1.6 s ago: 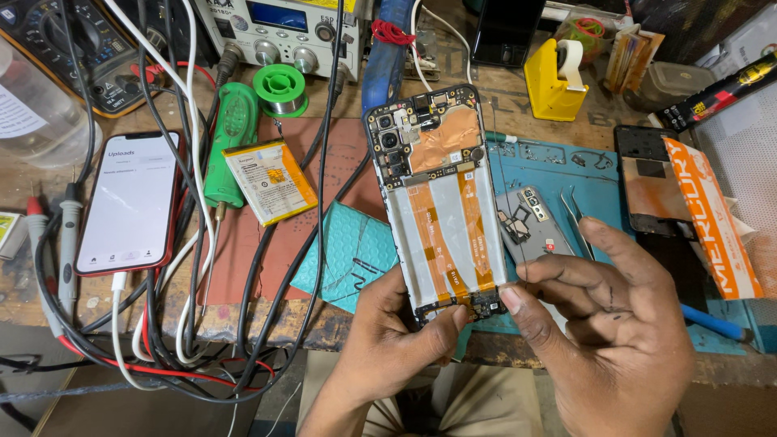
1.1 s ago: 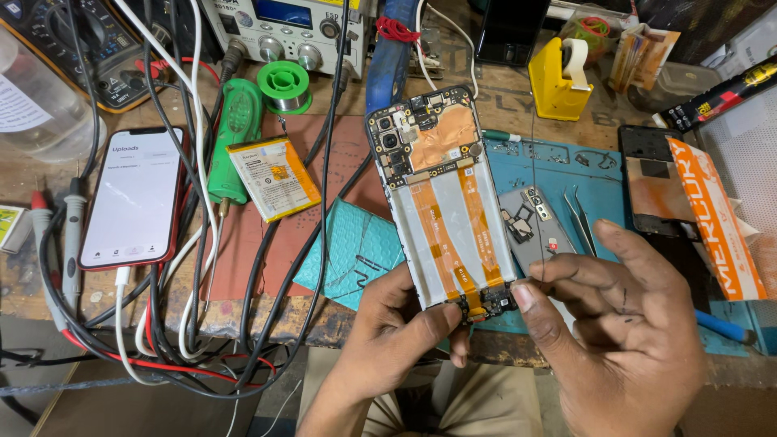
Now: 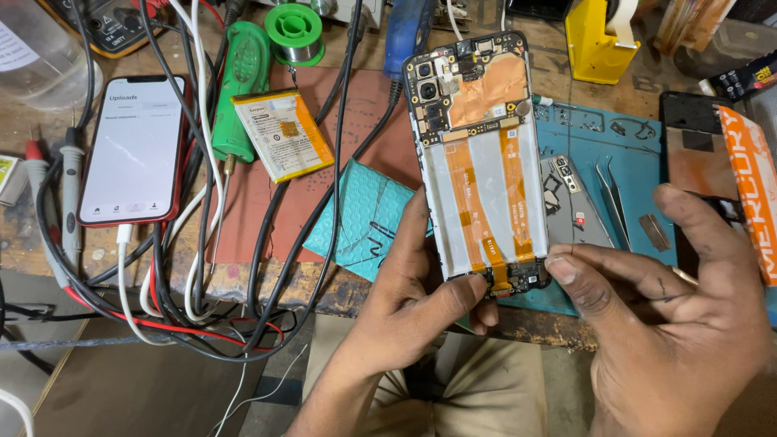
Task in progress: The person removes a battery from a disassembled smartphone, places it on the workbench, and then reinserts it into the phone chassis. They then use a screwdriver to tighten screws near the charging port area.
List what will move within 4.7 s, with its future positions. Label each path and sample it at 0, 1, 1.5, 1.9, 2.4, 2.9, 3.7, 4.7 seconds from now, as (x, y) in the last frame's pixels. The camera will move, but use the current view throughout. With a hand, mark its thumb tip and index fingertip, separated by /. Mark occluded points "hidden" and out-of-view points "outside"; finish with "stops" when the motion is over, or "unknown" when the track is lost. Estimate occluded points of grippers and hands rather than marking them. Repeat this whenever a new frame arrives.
disassembled smartphone chassis: (477, 166) (469, 162) (464, 161) (463, 159) (469, 161) stops
thin black antenna cable: (539, 176) (537, 171) (502, 173) (493, 177) (505, 169) (505, 169) (535, 182) (544, 186)
right hand: (571, 259)/(667, 200) (560, 261)/(647, 193) (546, 269)/(651, 185) (540, 280)/(632, 193) (550, 267)/(675, 195) (547, 266)/(676, 194) (543, 271)/(673, 208) (523, 291)/(642, 220)

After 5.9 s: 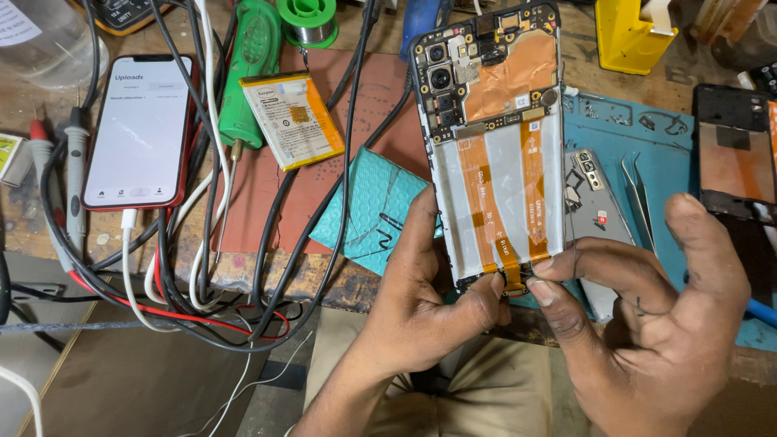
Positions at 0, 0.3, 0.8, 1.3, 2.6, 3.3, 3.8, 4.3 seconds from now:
thin black antenna cable: (566, 182) (569, 183) (567, 182) (569, 180) (568, 185) (587, 155) (590, 154) (573, 171)
right hand: (545, 288)/(681, 208) (544, 286)/(669, 199) (545, 286)/(667, 191) (547, 285)/(659, 187) (540, 284)/(656, 203) (544, 288)/(668, 212) stops

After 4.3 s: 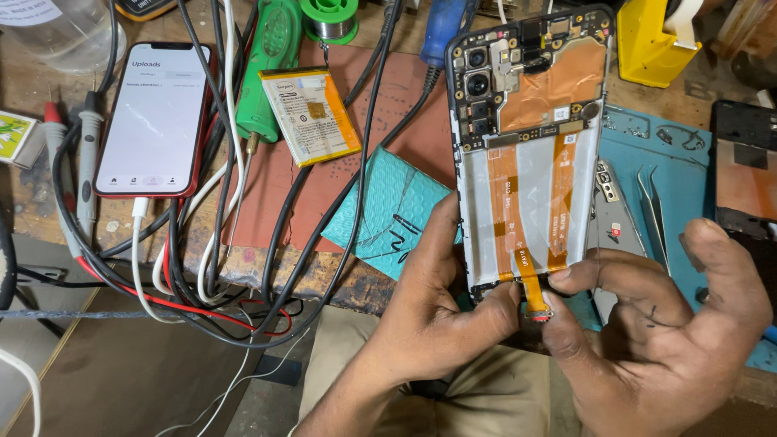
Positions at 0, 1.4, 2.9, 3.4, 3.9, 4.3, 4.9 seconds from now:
disassembled smartphone chassis: (529, 152) (544, 156) (543, 162) (542, 179) (525, 200) (525, 201) (531, 199)
thin black antenna cable: (599, 182) (612, 200) hidden hidden hidden hidden hidden
left hand: (511, 296)/(491, 187) (501, 299)/(492, 200) (511, 304)/(495, 198) (505, 322)/(505, 202) (475, 276)/(508, 202) (476, 272)/(513, 198) (480, 285)/(505, 209)
right hand: (552, 306)/(699, 233) (549, 305)/(699, 220) (543, 294)/(672, 199) (548, 308)/(580, 194) (551, 297)/(558, 307) (546, 294)/(537, 286) (550, 296)/(558, 305)

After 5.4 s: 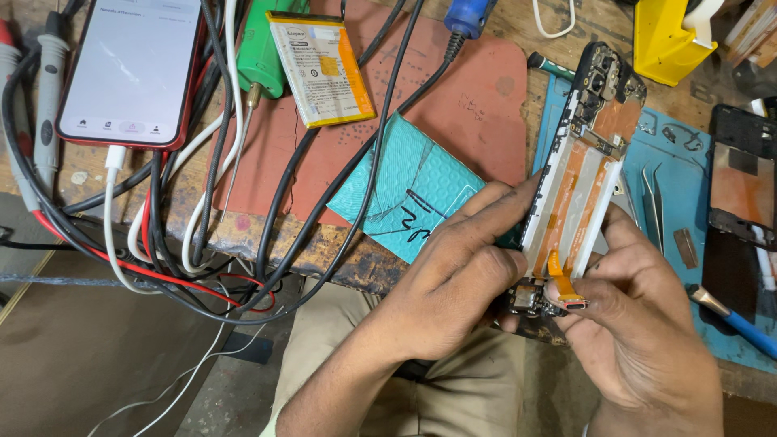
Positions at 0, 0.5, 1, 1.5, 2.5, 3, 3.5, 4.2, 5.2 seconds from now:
disassembled smartphone chassis: (578, 178) (587, 177) (598, 162) (592, 162) (547, 129) (552, 142) (551, 148) (555, 142) (554, 141)
left hand: (508, 260)/(546, 182) (517, 280)/(542, 179) (525, 301)/(532, 186) (524, 293)/(529, 182) (496, 244)/(504, 148) (508, 293)/(505, 153) (523, 278)/(513, 155) (519, 303)/(505, 169) (526, 276)/(515, 160)
right hand: (564, 284)/(556, 191) (580, 291)/(600, 187) (565, 299)/(615, 189) (598, 288)/(604, 178) (577, 297)/(563, 247) (633, 298)/(600, 267) (634, 294)/(602, 262) (641, 273)/(631, 250) (633, 291)/(636, 254)

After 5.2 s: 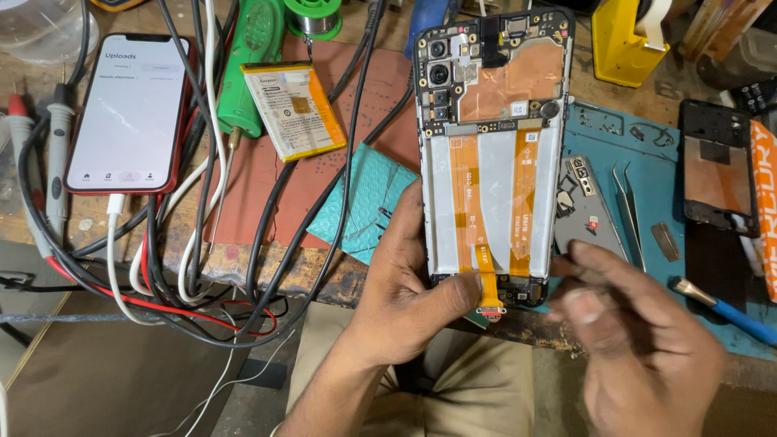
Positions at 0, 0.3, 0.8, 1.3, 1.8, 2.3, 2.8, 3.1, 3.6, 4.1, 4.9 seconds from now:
disassembled smartphone chassis: (492, 158) (495, 158) (492, 160) (494, 162) (488, 161) (486, 158) (478, 153) (470, 154) (468, 157) (469, 154) (478, 158)
left hand: (478, 282)/(464, 177) (480, 282)/(463, 181) (475, 283)/(458, 180) (478, 287)/(455, 179) (475, 285)/(458, 181) (480, 281)/(458, 171) (487, 282)/(453, 181) (484, 288)/(450, 187) (486, 289)/(458, 194) (483, 288)/(453, 192) (488, 289)/(460, 190)
right hand: (588, 288)/(592, 253) (561, 286)/(554, 251) (573, 287)/(567, 250) (597, 267)/(563, 249) (578, 260)/(582, 241) (709, 355)/(685, 304) (745, 388)/(661, 328) (739, 378)/(665, 320) (748, 370)/(663, 317) (710, 359)/(637, 304) (569, 243)/(562, 225)

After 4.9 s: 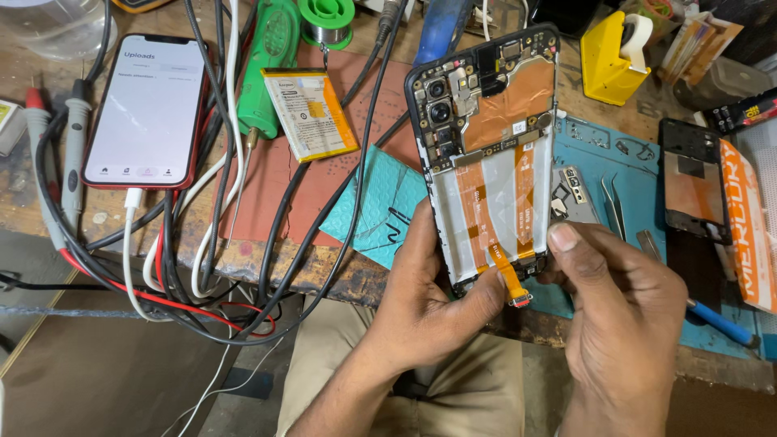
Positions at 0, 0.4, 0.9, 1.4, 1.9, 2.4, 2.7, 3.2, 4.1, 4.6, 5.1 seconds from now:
disassembled smartphone chassis: (487, 161) (488, 162) (463, 150) (455, 150) (462, 153) (454, 149) (460, 152) (474, 157) (468, 156) (470, 155) (475, 159)
thin black antenna cable: hidden hidden hidden (661, 261) (665, 271) (652, 268) (664, 271) (659, 238) hidden hidden hidden
left hand: (497, 281)/(471, 190) (498, 283)/(470, 193) (494, 264)/(461, 181) (484, 264)/(449, 180) (486, 271)/(455, 182) (483, 267)/(452, 189) (488, 272)/(457, 188) (491, 277)/(459, 179) (486, 275)/(458, 185) (488, 278)/(460, 186) (490, 282)/(460, 186)
right hand: (570, 240)/(562, 225) (579, 230)/(557, 233) (585, 249)/(581, 235) (545, 267)/(579, 244) (558, 249)/(596, 232) (544, 274)/(580, 251) (551, 257)/(599, 238) (554, 238)/(609, 223) (550, 266)/(554, 232) (536, 274)/(532, 243) (534, 270)/(523, 246)

